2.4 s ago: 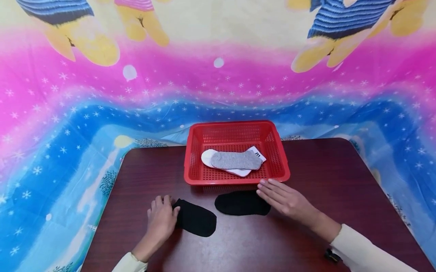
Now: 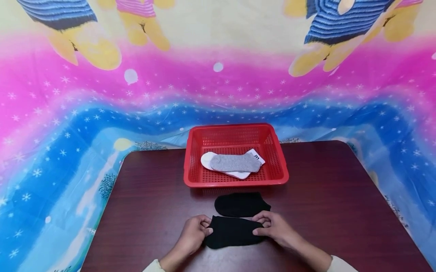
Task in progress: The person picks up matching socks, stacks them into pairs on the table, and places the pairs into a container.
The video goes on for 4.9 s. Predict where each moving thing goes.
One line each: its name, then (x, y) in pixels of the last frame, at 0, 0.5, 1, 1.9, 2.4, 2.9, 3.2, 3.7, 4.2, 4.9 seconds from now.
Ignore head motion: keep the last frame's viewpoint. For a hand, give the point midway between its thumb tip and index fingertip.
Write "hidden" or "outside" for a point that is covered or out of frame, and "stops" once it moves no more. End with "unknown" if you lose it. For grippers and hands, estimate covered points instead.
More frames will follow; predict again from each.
black ankle sock: (235, 232) (240, 231) (241, 231) (249, 236) (255, 238) (248, 228) (245, 231) (246, 231) (245, 223) (243, 206)
left hand: (215, 230) (219, 229) (226, 228) (246, 229) (241, 221) (228, 221) (225, 225) (226, 226) (224, 215) (222, 200)
right hand: (255, 228) (262, 228) (260, 225) (250, 231) (256, 233) (264, 219) (268, 225) (268, 227) (267, 216) (265, 197)

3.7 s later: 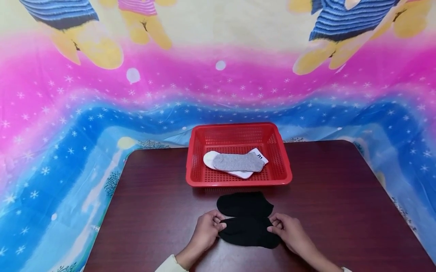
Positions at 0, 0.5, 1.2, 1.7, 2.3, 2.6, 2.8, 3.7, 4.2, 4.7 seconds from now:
black ankle sock: (248, 232) (247, 223) (245, 207) (245, 204) (244, 204) (244, 204) (244, 204) (249, 213) (248, 204) (246, 176)
black ankle sock: (245, 204) (245, 204) hidden hidden hidden hidden hidden (249, 210) (248, 203) (246, 175)
left hand: (227, 226) (225, 215) (224, 200) (224, 198) (224, 198) (226, 201) (226, 203) (230, 207) (225, 194) (223, 169)
right hand: (271, 228) (270, 217) (268, 197) (267, 195) (267, 197) (266, 199) (266, 201) (267, 208) (268, 194) (266, 164)

